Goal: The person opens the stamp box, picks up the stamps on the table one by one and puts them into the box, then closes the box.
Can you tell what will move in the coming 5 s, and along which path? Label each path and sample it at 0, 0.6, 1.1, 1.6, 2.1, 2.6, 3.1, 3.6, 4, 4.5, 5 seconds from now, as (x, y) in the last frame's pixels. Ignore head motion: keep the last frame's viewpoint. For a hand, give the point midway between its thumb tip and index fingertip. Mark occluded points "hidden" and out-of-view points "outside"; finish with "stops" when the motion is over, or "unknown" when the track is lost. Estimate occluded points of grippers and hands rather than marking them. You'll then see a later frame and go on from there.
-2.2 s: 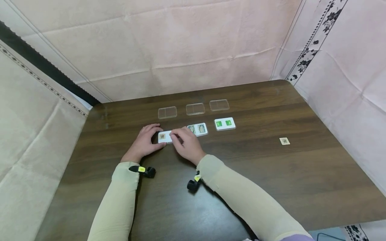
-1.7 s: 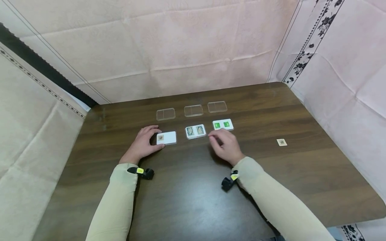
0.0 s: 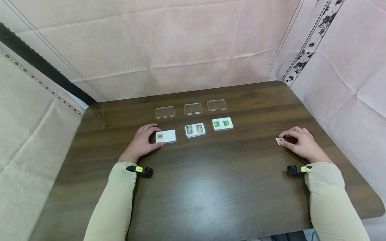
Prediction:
small beige stamp with brown picture: (280, 141) (280, 140) (274, 134) (256, 130) (214, 131) (186, 133) (172, 134) stops
right hand: (278, 140) (280, 140) (276, 133) (256, 129) (213, 129) (185, 130) (171, 131) (169, 132) (169, 131) (169, 128) (170, 111)

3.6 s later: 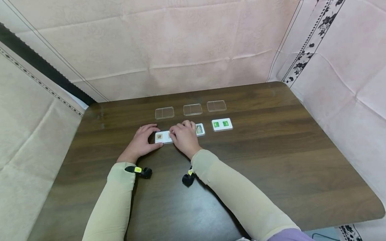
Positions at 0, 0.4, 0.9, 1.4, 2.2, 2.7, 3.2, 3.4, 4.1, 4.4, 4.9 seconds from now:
clear plastic stamp box lid: (165, 112) (165, 112) (165, 112) (165, 112) (165, 112) (164, 114) (165, 114) (165, 114) (163, 119) (163, 124) (163, 137)
right hand: (169, 133) (169, 131) (168, 129) (170, 112) (167, 111) (168, 112) (168, 112) (169, 113) (169, 118) (169, 124) (170, 136)

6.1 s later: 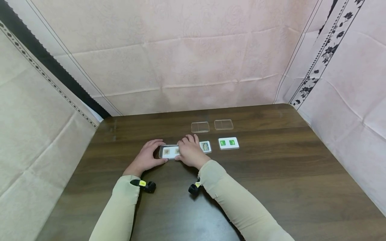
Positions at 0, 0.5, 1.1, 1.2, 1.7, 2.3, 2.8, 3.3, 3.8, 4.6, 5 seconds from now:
left hand: (165, 152) (166, 153) (167, 153) (167, 152) (166, 153) (165, 151) (165, 151) (171, 149) (187, 150) (193, 148) (194, 148)
right hand: (175, 151) (176, 152) (177, 152) (177, 152) (177, 153) (175, 151) (177, 143) (189, 129) (199, 123) (203, 126) (204, 126)

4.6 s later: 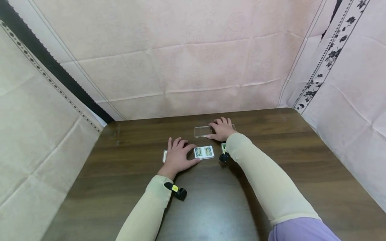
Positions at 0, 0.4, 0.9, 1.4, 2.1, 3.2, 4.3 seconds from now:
clear plastic stamp box lid: (203, 132) (204, 131) (208, 130) (205, 139) (204, 150) stops
right hand: (206, 130) (207, 130) (212, 131) (211, 140) (209, 150) (209, 152) (209, 154)

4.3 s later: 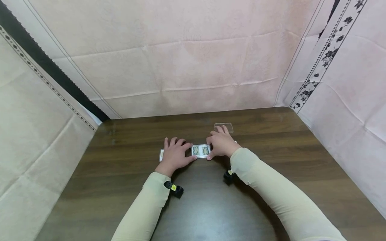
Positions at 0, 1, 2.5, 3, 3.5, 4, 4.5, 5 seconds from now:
clear plastic stamp box lid: (224, 128) (224, 128) (223, 129) (227, 132) (229, 142) (229, 147) stops
left hand: (193, 151) (197, 149) (220, 148) stops
right hand: (206, 153) (215, 136) (227, 129) (230, 132) (233, 141) (233, 146) stops

